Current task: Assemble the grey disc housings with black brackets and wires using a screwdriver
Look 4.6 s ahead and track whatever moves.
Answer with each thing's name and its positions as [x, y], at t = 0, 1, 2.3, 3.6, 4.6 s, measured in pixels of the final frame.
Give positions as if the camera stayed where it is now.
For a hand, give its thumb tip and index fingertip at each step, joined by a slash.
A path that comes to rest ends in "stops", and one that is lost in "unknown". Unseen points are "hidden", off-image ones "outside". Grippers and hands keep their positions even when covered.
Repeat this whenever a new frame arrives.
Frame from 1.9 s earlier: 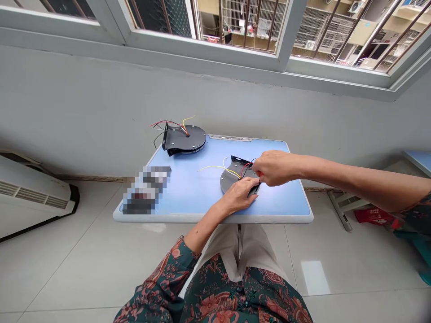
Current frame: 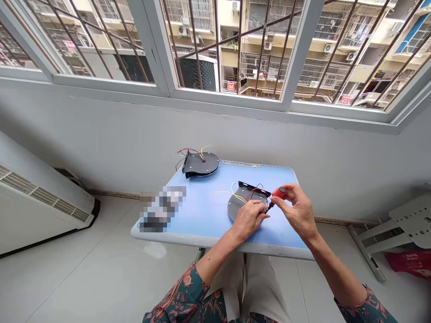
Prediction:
red-handled screwdriver: [275, 197] [269, 201] [275, 194] [289, 184] [278, 185]
left hand: [267, 216]/[266, 216] [263, 216]/[264, 221] [259, 217]/[267, 217] [257, 181]/[257, 182] [257, 193]/[261, 194]
right hand: [274, 197]/[280, 191] [273, 199]/[266, 192] [274, 191]/[275, 182] [295, 178]/[295, 179] [283, 182]/[286, 171]

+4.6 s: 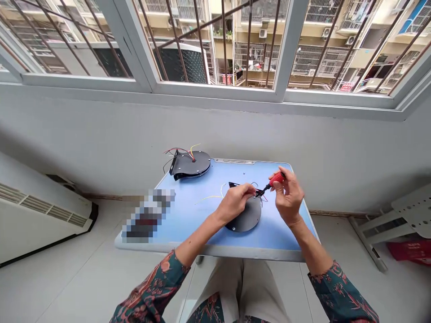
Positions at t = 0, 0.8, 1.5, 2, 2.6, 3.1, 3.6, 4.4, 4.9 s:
red-handled screwdriver: [270, 184] [258, 177] [258, 177] [257, 176] [258, 176] [255, 176] [259, 174] [267, 173] [278, 174]
left hand: [250, 193]/[254, 194] [253, 192]/[257, 195] [257, 192]/[256, 196] [259, 192]/[253, 196] [258, 191]/[253, 196] [258, 192]/[253, 196] [257, 192]/[255, 196] [254, 197]/[256, 196] [240, 167]/[242, 166]
right hand: [276, 181]/[279, 168] [264, 175]/[253, 168] [264, 173]/[250, 169] [255, 170]/[256, 162] [258, 168]/[257, 164] [256, 169]/[255, 168] [260, 171]/[255, 160] [276, 164]/[274, 156] [290, 165]/[291, 163]

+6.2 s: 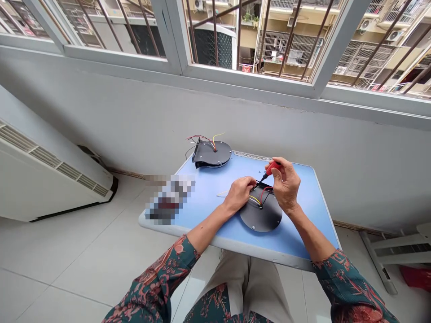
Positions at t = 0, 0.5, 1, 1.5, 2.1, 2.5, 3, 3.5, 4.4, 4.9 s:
red-handled screwdriver: [267, 172] [265, 173] [260, 167] [261, 168] [266, 169] [263, 169] [266, 169] stops
left hand: [250, 186]/[256, 186] [250, 186]/[257, 186] [252, 184]/[258, 185] [260, 191]/[258, 189] [259, 191]/[257, 185] [258, 196]/[258, 185] [260, 188]/[261, 191] stops
right hand: [274, 168]/[273, 160] [271, 168]/[266, 163] [266, 162]/[259, 155] [256, 163]/[258, 156] [265, 165]/[270, 159] [264, 165]/[265, 158] [268, 167]/[266, 162] [269, 168]/[260, 163] [268, 165]/[265, 160] [266, 168]/[265, 158]

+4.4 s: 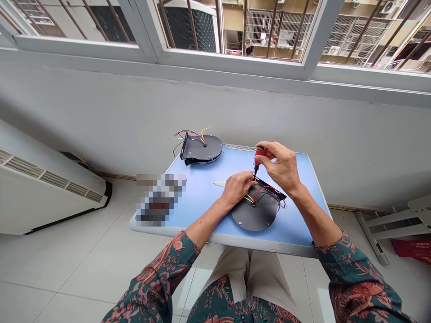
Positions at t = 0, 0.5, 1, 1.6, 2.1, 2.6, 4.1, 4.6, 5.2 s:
red-handled screwdriver: [258, 161] [259, 161] [260, 160] [257, 160] [258, 160] [263, 161] [275, 175] [243, 181] [241, 183]
left hand: [256, 182]/[252, 186] [255, 182]/[252, 185] [255, 182]/[252, 185] [255, 182]/[252, 185] [254, 182]/[255, 183] [251, 185]/[255, 185] [230, 185]/[231, 183] [235, 202]/[235, 194] [235, 201]/[237, 193]
right hand: [258, 156]/[256, 151] [257, 159]/[255, 149] [257, 158]/[255, 148] [258, 158]/[254, 147] [261, 159]/[253, 144] [265, 160]/[258, 144] [282, 170]/[286, 156] [247, 177]/[244, 165] [246, 178]/[243, 167]

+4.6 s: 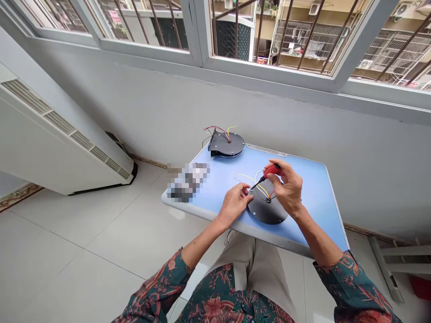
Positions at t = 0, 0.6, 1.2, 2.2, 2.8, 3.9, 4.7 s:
red-handled screwdriver: [265, 175] [264, 177] [259, 175] [255, 169] stops
right hand: [269, 173]/[269, 161] [268, 174]/[268, 163] [265, 172]/[255, 162] [255, 166]/[247, 160] [252, 166]/[245, 155] [250, 167]/[241, 159] [248, 159]/[251, 158]

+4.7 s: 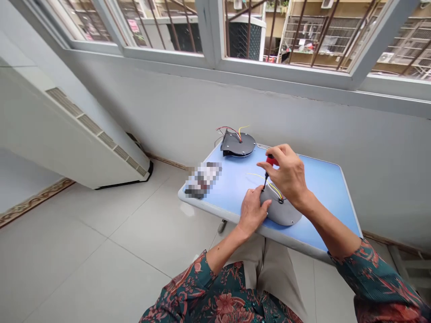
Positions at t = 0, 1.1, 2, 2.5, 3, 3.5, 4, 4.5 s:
red-handled screwdriver: [268, 169] [269, 166] [317, 165] [335, 169] [318, 190] [289, 200] stops
left hand: [267, 200]/[265, 186] [264, 199]/[264, 187] [257, 177]/[259, 179] [279, 167]/[282, 168] [267, 181]/[269, 179] [268, 216]/[270, 202] [269, 216]/[272, 206] [270, 216]/[273, 208]
right hand: [261, 159]/[263, 158] [270, 162]/[268, 154] [328, 161]/[335, 152] [351, 166]/[355, 162] [328, 184]/[336, 172] [294, 198]/[294, 186] [294, 193]/[291, 182] [292, 198]/[287, 187]

